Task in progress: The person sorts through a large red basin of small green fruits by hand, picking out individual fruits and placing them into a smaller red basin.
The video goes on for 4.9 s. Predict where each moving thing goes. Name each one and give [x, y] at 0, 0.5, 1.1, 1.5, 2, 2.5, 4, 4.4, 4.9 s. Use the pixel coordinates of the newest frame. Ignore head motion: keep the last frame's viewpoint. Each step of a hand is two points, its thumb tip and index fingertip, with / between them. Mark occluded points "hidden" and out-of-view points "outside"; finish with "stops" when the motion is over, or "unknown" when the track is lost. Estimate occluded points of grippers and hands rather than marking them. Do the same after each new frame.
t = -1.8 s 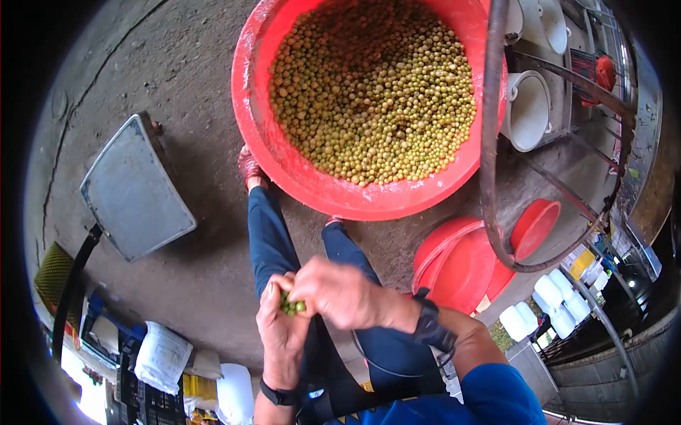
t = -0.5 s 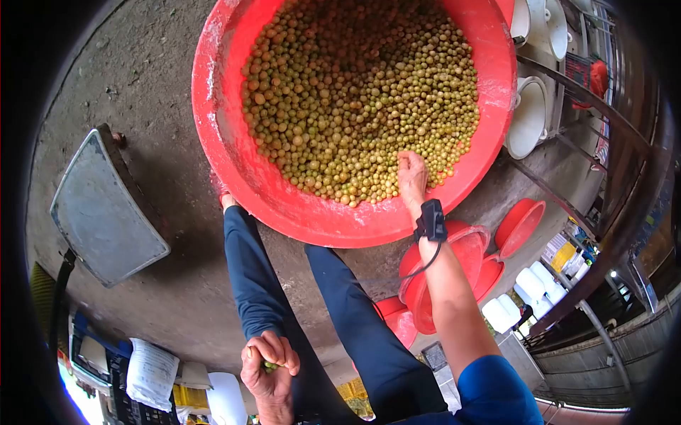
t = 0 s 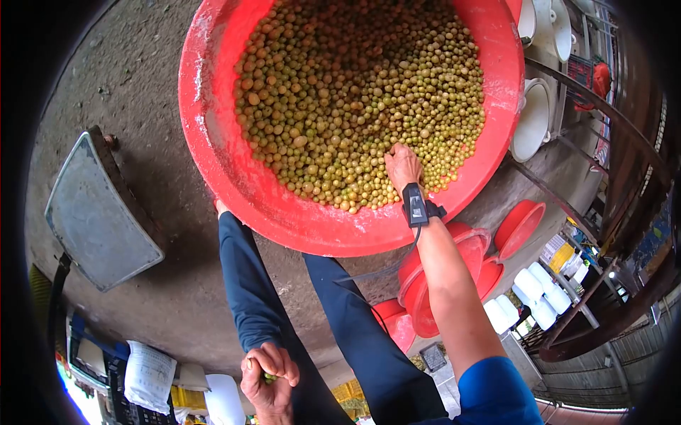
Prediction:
handful of small green fruits: [269, 377] [266, 378] [267, 377] [273, 383] [269, 381] [275, 379] [280, 401] [282, 401] [238, 389]
left hand: [247, 356]/[269, 375] [245, 359]/[266, 376] [246, 356]/[269, 375] [252, 361]/[273, 379] [247, 361]/[269, 378] [252, 360]/[273, 376] [248, 383]/[274, 384] [262, 388]/[286, 394] [230, 386]/[246, 386]
right hand: [388, 155]/[394, 152] [411, 156]/[411, 149] [408, 161]/[409, 157] [459, 164]/[448, 171] [417, 170]/[417, 167] [413, 155]/[418, 152] [369, 378]/[323, 389] outside [374, 154]/[375, 147]

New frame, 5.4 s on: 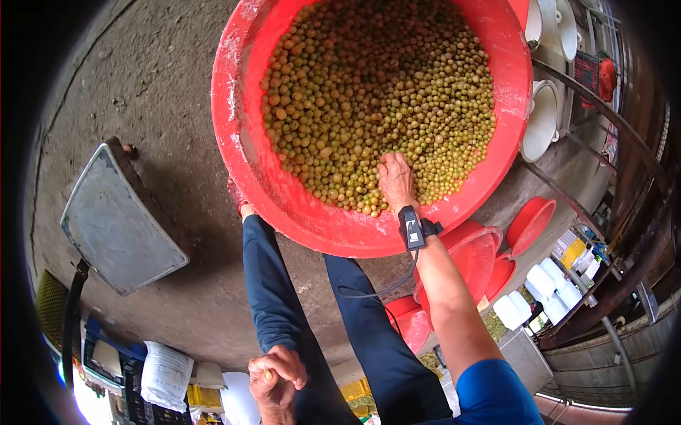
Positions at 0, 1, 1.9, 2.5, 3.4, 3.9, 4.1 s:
handful of small green fruits: [271, 375] [289, 374] [289, 387] [279, 378] hidden hidden hidden
left hand: [266, 374]/[290, 377] [285, 372]/[304, 378] [285, 384]/[311, 385] [273, 375]/[297, 380] [270, 381]/[290, 386] [177, 371]/[208, 387] [160, 367]/[193, 387]
right hand: [383, 166]/[385, 161] [379, 164]/[383, 161] [385, 207]/[384, 204] [340, 282]/[352, 276] [459, 157]/[453, 152] [430, 111]/[429, 100] [349, 122]/[350, 94]

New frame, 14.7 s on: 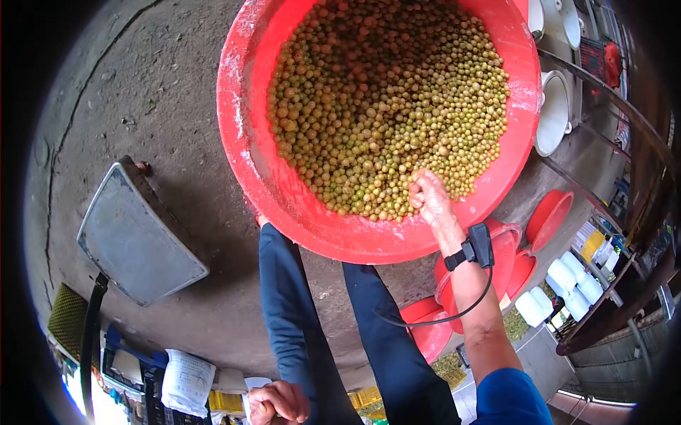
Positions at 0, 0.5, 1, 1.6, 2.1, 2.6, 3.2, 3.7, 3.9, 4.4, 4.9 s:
handful of small green fruits: hidden outside outside [297, 385] [311, 403] [271, 384] [265, 381] [273, 389] [283, 379] [283, 379] [297, 378]
left hand: [262, 407]/[287, 419] [300, 419]/[327, 424] outside [274, 367]/[309, 372] [286, 389]/[320, 389] [249, 367]/[276, 378] [250, 367]/[273, 379] [252, 370]/[279, 385] [263, 360]/[287, 377] [264, 359]/[288, 375] [281, 363]/[305, 378]
right hand: [416, 171]/[418, 177] [368, 280]/[360, 274] [356, 149]/[359, 141] [385, 258]/[326, 282] [411, 364]/[377, 334] [369, 122]/[361, 120] [453, 157]/[467, 154] [414, 155]/[429, 129] [459, 156]/[459, 144] [445, 163]/[446, 148] [352, 163]/[364, 134]

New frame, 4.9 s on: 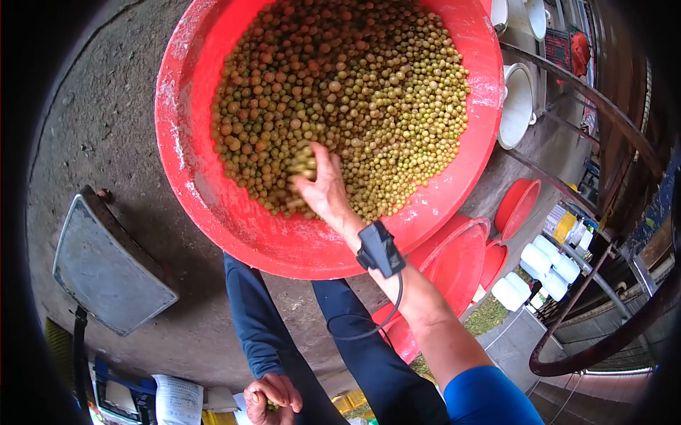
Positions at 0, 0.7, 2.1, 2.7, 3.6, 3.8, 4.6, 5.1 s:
left hand: [253, 393]/[279, 405] [246, 390]/[273, 403] [248, 395]/[273, 405] [248, 392]/[273, 403] [250, 394]/[274, 406] [248, 390]/[271, 401] [245, 387]/[268, 399] [240, 388]/[264, 404]
right hand: [303, 178]/[314, 146] [372, 189]/[369, 160] [389, 196]/[377, 173] [395, 175]/[394, 162] [427, 170]/[421, 166] [449, 131]/[444, 128] [433, 138]/[427, 112] [385, 184]/[377, 173]

